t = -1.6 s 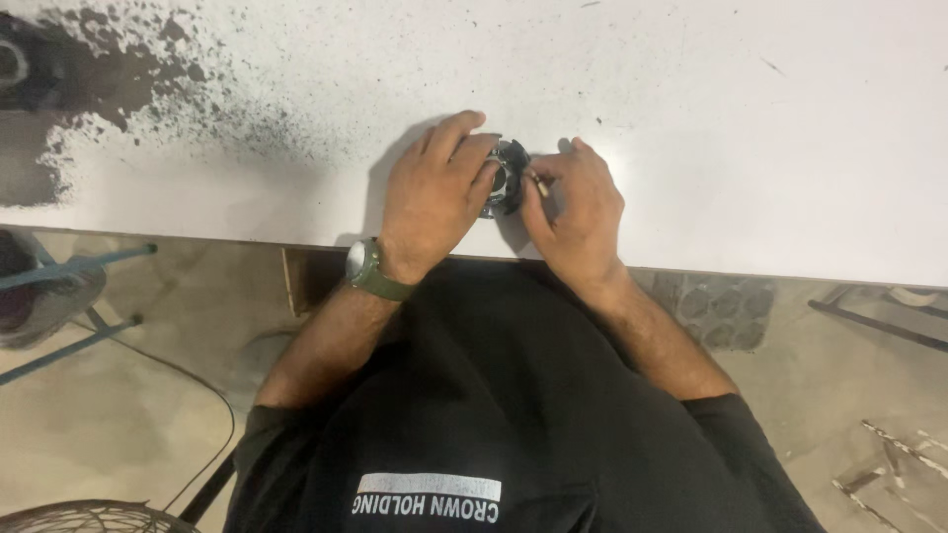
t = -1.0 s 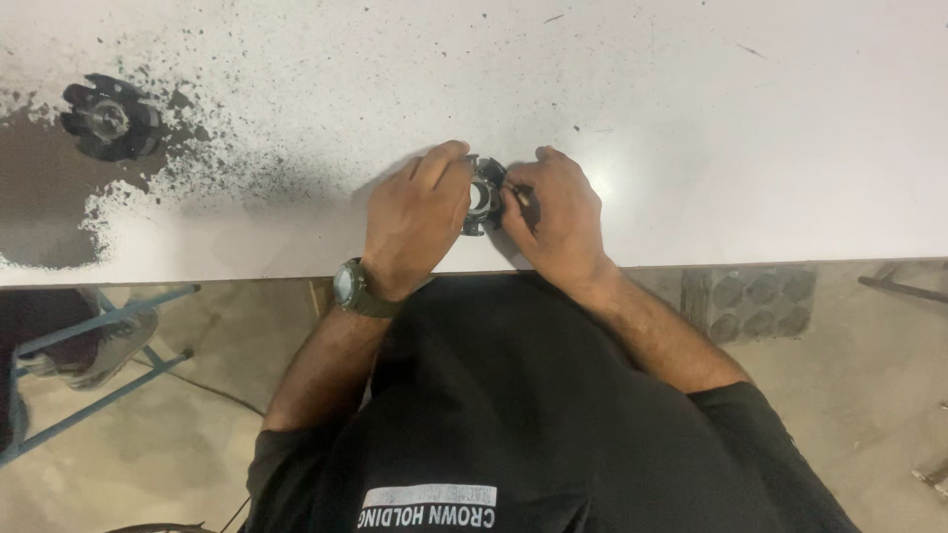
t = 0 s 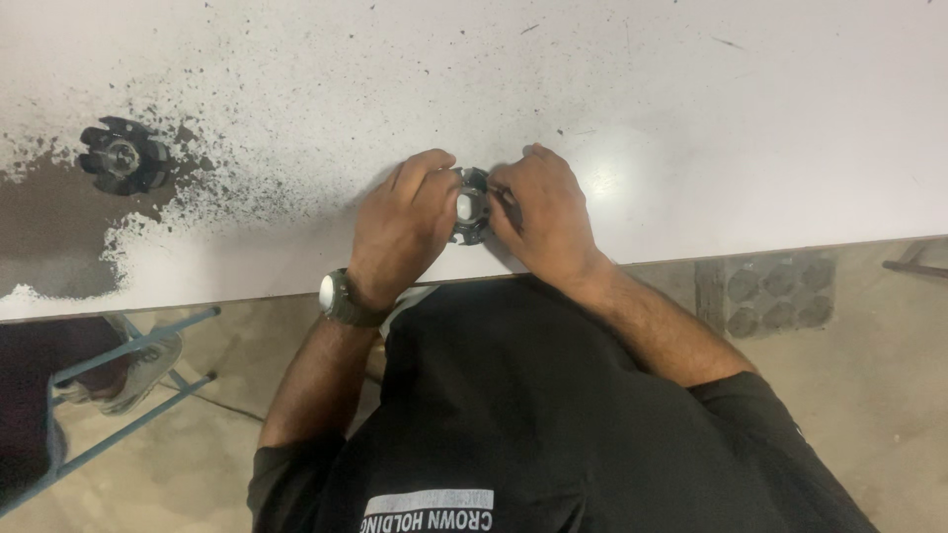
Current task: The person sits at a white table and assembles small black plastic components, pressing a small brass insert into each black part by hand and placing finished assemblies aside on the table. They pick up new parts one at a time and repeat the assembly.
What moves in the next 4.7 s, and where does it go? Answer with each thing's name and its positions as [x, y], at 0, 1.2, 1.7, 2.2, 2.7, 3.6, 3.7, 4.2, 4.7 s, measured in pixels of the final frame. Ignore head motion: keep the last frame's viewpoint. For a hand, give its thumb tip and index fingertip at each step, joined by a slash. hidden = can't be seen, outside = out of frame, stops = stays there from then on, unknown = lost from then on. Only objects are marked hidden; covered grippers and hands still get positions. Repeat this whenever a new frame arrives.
black toothed stator ring with metal hub: [465, 206] [470, 212] [480, 204] [645, 112] [689, 82] [689, 96] stops
black toothed stator ring with metal hub: [123, 155] [123, 155] [123, 155] [104, 116] [379, 132] [501, 195] stops
small blade tool with pale taped grip: [505, 198] [503, 218] [507, 214] [661, 95] [624, 126] [541, 218] stops
left hand: [452, 195]/[451, 178] [452, 207]/[450, 197] [468, 206]/[458, 195] [194, 88]/[27, 54] [418, 162]/[363, 50] [504, 200]/[500, 184] [503, 201]/[502, 186] stops
right hand: [494, 198]/[495, 182] [493, 218]/[491, 205] [498, 210]/[492, 199] [655, 99]/[670, 93] [626, 137]/[636, 124] [533, 213]/[536, 201] stops

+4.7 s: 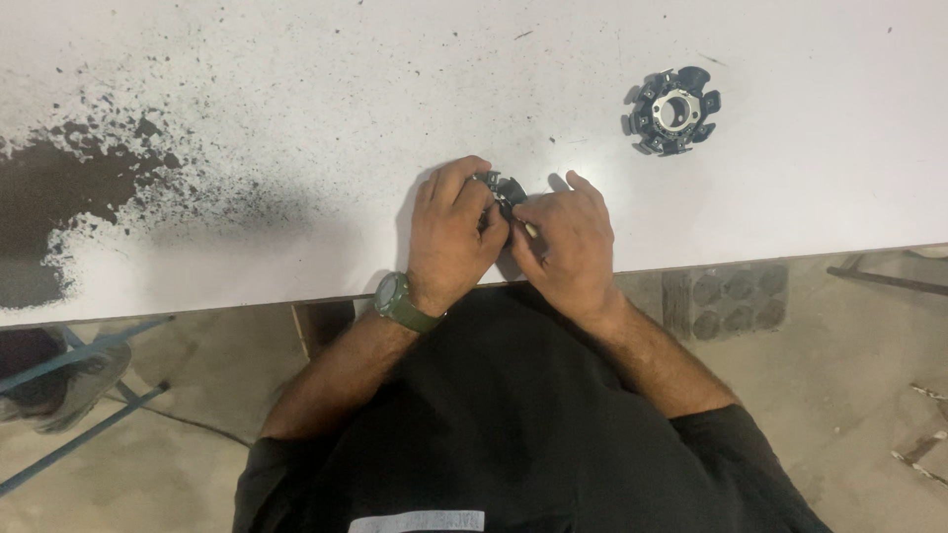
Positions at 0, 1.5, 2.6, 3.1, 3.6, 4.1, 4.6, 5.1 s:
black toothed stator ring with metal hub: [493, 207] [493, 220] [504, 215] [631, 127] [632, 137] stops
black toothed stator ring with metal hub: hidden [150, 89] [150, 89] [202, 97] [454, 195] [461, 208] [472, 206] [471, 207]
small blade tool with pale taped grip: [527, 227] [523, 232] hidden [676, 128] [560, 202] [512, 212] [512, 221] [507, 224]
left hand: [494, 210]/[488, 201] [481, 206]/[482, 193] [488, 217]/[483, 210] [259, 128]/[120, 51] [499, 224]/[458, 143] [431, 224]/[420, 223] [473, 212]/[471, 189] [475, 218]/[470, 206]
right hand: [516, 225]/[520, 211] [509, 230]/[514, 216] [515, 226]/[513, 214] [671, 138]/[686, 133] [560, 211]/[573, 196] [500, 212]/[501, 196] [504, 225]/[510, 210] [501, 227]/[502, 211]

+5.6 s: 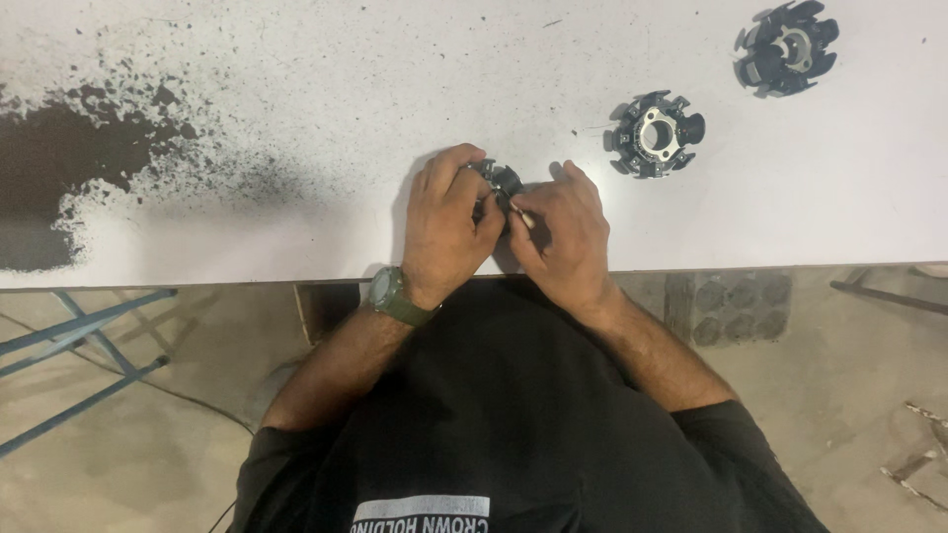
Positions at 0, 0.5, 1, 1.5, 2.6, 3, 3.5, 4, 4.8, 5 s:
black toothed stator ring with metal hub: [653, 135] [653, 135] [653, 135] [653, 135] [653, 135] [653, 135] [653, 135] [692, 130] hidden hidden
black toothed stator ring with metal hub: [487, 197] [487, 198] [485, 201] [486, 206] [495, 210] [493, 210] [512, 212] [463, 226] [402, 242] [473, 231]
small blade tool with pale taped grip: [524, 216] [524, 219] [527, 215] [532, 205] [517, 222] [514, 224] [645, 203] [825, 204] [823, 210] [840, 220]
left hand: [490, 198]/[484, 192] [489, 197]/[484, 189] [484, 198]/[475, 176] [477, 192]/[476, 172] [477, 203]/[480, 186] [470, 209]/[472, 199] [537, 251]/[523, 167] [701, 179]/[766, 86] [417, 259]/[415, 207] [480, 266]/[509, 201]
right hand: [514, 214]/[519, 201] [515, 213]/[517, 206] [520, 213]/[524, 202] [520, 206]/[527, 193] [506, 221]/[512, 210] [505, 222]/[508, 209] [638, 208]/[663, 201] [816, 208]/[846, 202] [813, 216]/[843, 211] [832, 221]/[867, 216]

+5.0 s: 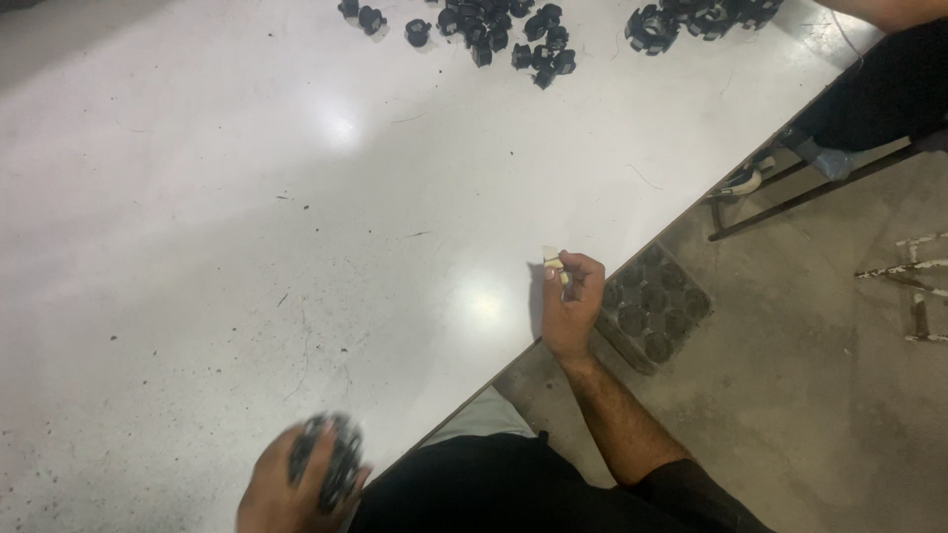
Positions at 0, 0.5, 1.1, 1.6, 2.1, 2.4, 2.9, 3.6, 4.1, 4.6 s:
black toothed stator ring with metal hub: [326, 459] [553, 73] hidden hidden hidden hidden hidden hidden hidden hidden
small blade tool with pale taped grip: [555, 265] [569, 262] [476, 278] [408, 328] [318, 410] [331, 412] [345, 406] [366, 456] [367, 455] [373, 467]
small black plastic component: hidden hidden outside outside [320, 445] [333, 450] [323, 445] stops
left hand: [361, 476]/[344, 413] [408, 330]/[316, 270] outside [71, 508]/[36, 505] [327, 461]/[310, 433] [327, 471]/[317, 440] [336, 471]/[310, 460] [336, 461]/[327, 463] stops
right hand: [552, 269]/[566, 252] [568, 264]/[585, 248] [475, 285]/[484, 263] [415, 330]/[411, 316] [340, 460]/[319, 425] [348, 455]/[333, 425] [355, 451]/[340, 427] [360, 457]/[346, 453] [361, 454]/[349, 452] [358, 453]/[347, 462]

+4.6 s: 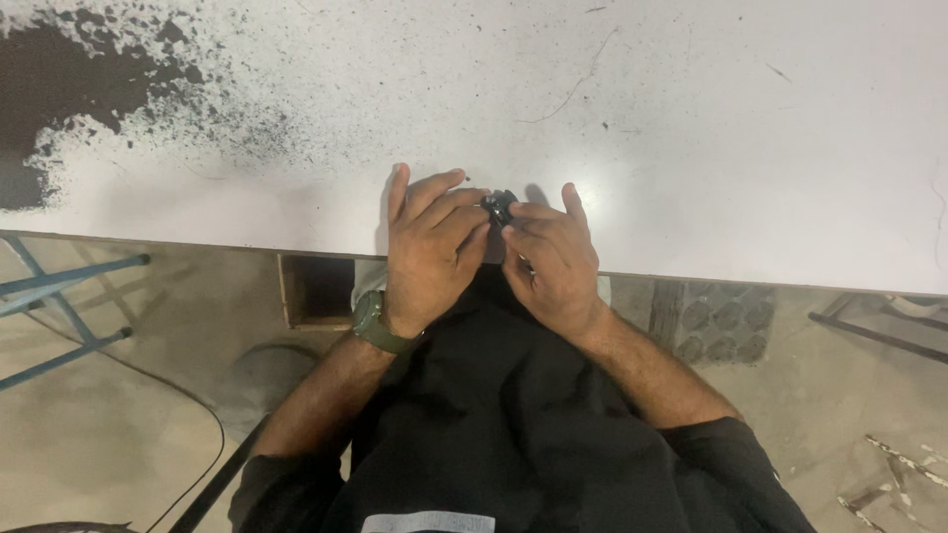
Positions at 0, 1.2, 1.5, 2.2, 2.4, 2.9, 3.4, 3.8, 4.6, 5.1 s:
small blade tool with pale taped grip: [523, 261] [522, 193] [527, 195] [517, 193] [519, 200] [526, 198] [528, 196] [579, 180] [507, 165] [547, 225]
small black plastic component: [499, 206] [502, 217] [505, 214] [505, 221] [500, 225] [509, 223] [514, 218] [563, 210] [796, 71] [796, 71]
small black plastic component: hidden outside outside outside outside outside outside outside [485, 204] [507, 213]
left hand: [483, 225]/[486, 218] [483, 210]/[480, 210] [480, 222]/[479, 218] [472, 220]/[480, 213] [471, 214]/[472, 208] [494, 218]/[488, 218] [492, 227]/[490, 210] [340, 37]/[305, 3] [464, 208]/[472, 191] [493, 240]/[493, 226]
right hand: [512, 235]/[511, 236] [501, 238]/[508, 202] [499, 240]/[513, 206] [499, 245]/[510, 218] [500, 248]/[511, 219] [505, 249]/[516, 217] [506, 245]/[523, 216] [553, 227]/[569, 198] [486, 229]/[498, 187] [527, 248]/[532, 225]

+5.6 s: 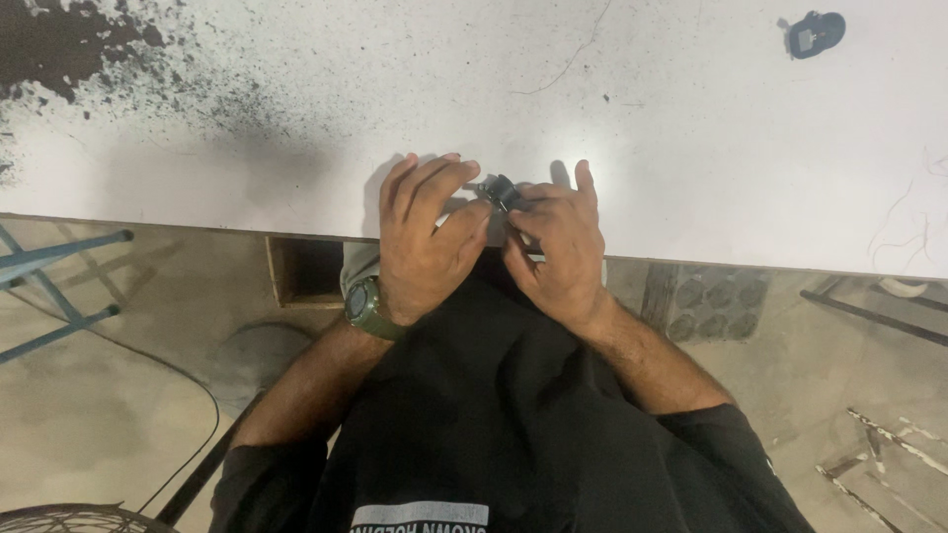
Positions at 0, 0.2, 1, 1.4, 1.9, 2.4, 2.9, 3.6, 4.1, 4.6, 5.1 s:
small blade tool with pale taped grip: [526, 237] [521, 236] [520, 247] [522, 210] [523, 169] [517, 176] [513, 180] [530, 240] [549, 231] [686, 143] [540, 165]
small black plastic component: [502, 192] [503, 192] [498, 192] [498, 190] [496, 191] [493, 199] [495, 206] [517, 201] [530, 194] outside outside
small black plastic component: hidden hidden hidden outside outside outside outside hidden hidden outside [483, 182]
left hand: [484, 213]/[484, 206] [490, 213]/[488, 212] [482, 211]/[481, 209] [473, 205]/[468, 187] [467, 202]/[464, 198] [472, 195]/[474, 189] [480, 213]/[480, 207] [497, 213]/[488, 207] [515, 213]/[502, 205] outside [493, 194]/[478, 161]
right hand: [509, 228]/[516, 219] [507, 226]/[515, 219] [508, 224]/[509, 228] [520, 219]/[515, 213] [497, 218]/[512, 183] [491, 227]/[508, 195] [491, 232]/[505, 197] [521, 239]/[530, 227] [545, 222]/[546, 209] [678, 156]/[699, 142] [505, 227]/[520, 179]

